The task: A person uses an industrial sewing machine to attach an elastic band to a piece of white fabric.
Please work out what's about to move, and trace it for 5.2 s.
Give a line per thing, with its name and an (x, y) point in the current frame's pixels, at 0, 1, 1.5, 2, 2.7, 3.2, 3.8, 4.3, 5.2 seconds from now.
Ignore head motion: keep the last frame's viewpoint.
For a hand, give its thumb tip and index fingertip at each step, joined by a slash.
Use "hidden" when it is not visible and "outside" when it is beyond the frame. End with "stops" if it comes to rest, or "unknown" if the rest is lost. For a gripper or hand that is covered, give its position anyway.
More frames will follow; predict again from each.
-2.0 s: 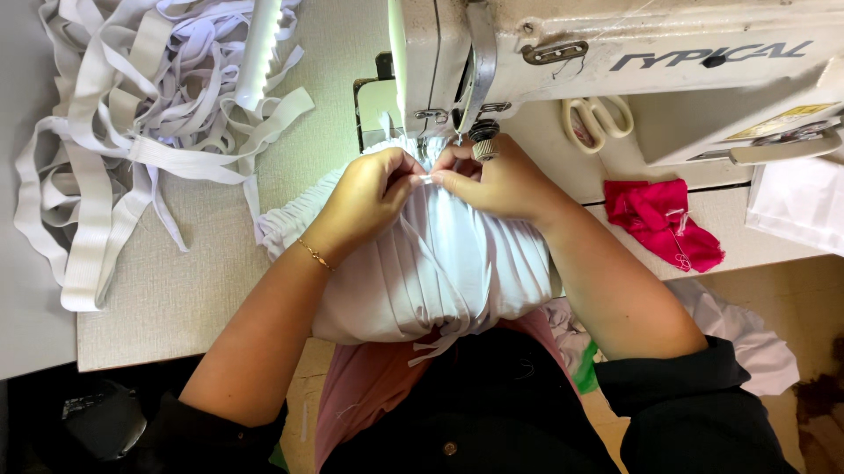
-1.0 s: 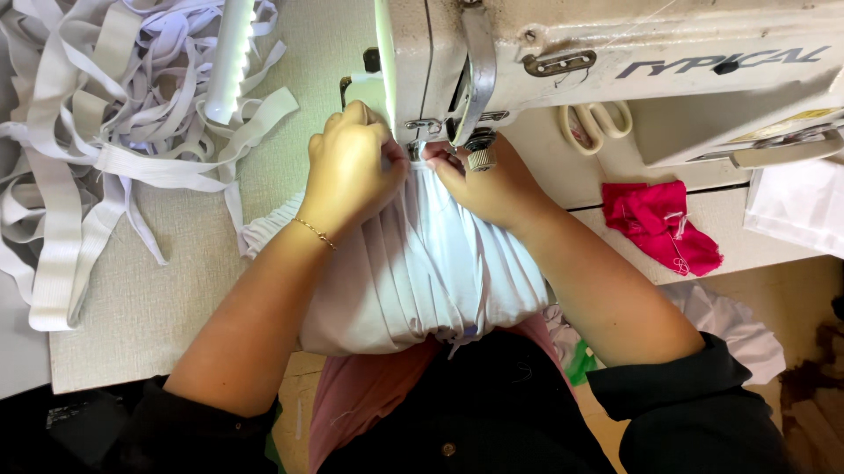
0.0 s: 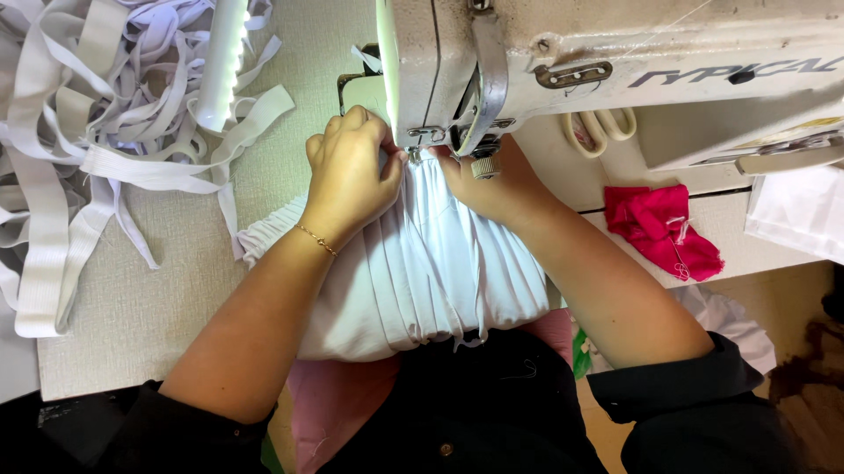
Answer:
left hand: (396, 160)/(388, 156) (395, 164)/(393, 164) (393, 158)/(391, 156) (391, 155)/(387, 149) (391, 152)/(390, 152) (398, 158)/(394, 160) (399, 166)/(396, 161) (397, 172)/(396, 161) (398, 177)/(394, 153)
right hand: (425, 139)/(444, 128) (437, 162)/(442, 153) (444, 153)/(445, 151) (443, 152)/(439, 146) (708, 187)/(734, 166) (692, 190)/(712, 173) (630, 212)/(663, 182) (439, 262)/(432, 216) (433, 252)/(437, 187)

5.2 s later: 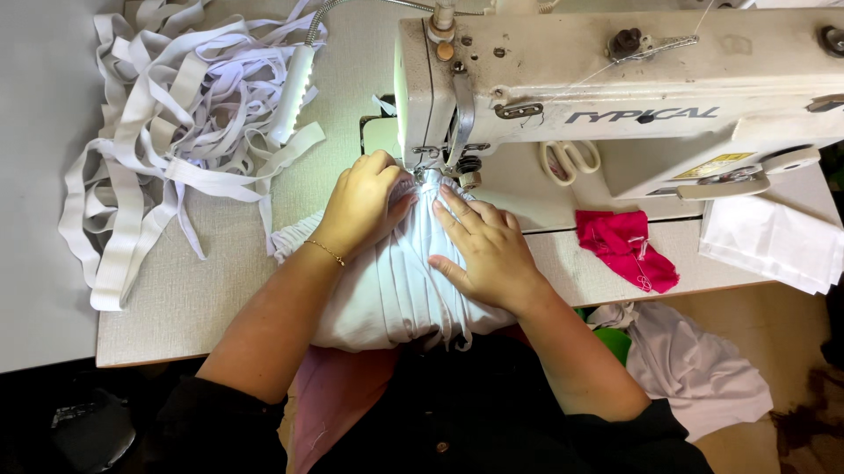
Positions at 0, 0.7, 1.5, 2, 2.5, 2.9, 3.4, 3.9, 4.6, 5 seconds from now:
white gathered garment with elastic waistband: (409, 270) (409, 271) (413, 273) (412, 279) (397, 308) (378, 311) (401, 305) (404, 308) (404, 310) (405, 317)
cream-handled scissors: (566, 154) (566, 154) (566, 154) (566, 154) (566, 154) (550, 161) (552, 169) (506, 267) (496, 272) (525, 267)
left hand: (406, 201)/(404, 181) (403, 206)/(405, 187) (403, 209)/(403, 191) (405, 205)/(396, 188) (392, 258)/(393, 258) (390, 247)/(395, 247) (416, 242)/(417, 239) (420, 235)/(412, 237) (420, 228)/(413, 233) (410, 292)/(394, 252)

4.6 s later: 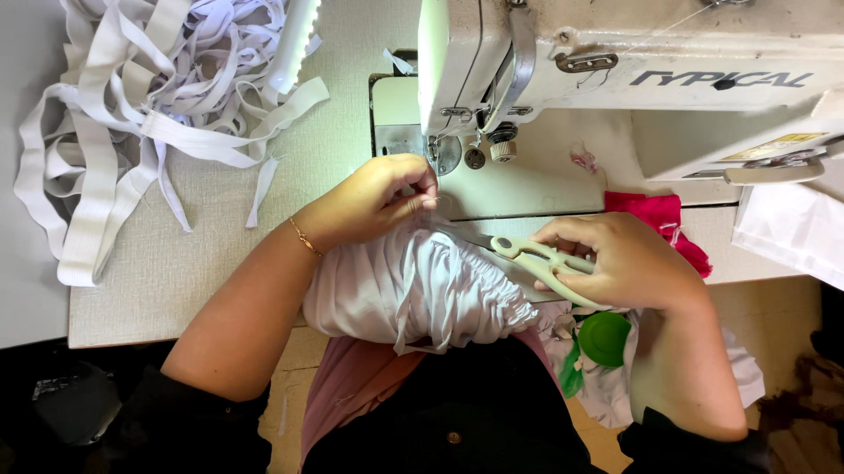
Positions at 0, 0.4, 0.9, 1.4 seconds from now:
white gathered garment with elastic waistband: (414, 290) (413, 297) (405, 306) (405, 308)
cream-handled scissors: (517, 252) (550, 247) (526, 278) (505, 288)
left hand: (435, 199)/(427, 204) (419, 269)/(402, 226) (381, 261)/(385, 297) (384, 271)/(390, 292)
right hand: (565, 275)/(534, 252) (580, 277)/(558, 252) (551, 312)/(534, 290) (529, 327)/(514, 295)

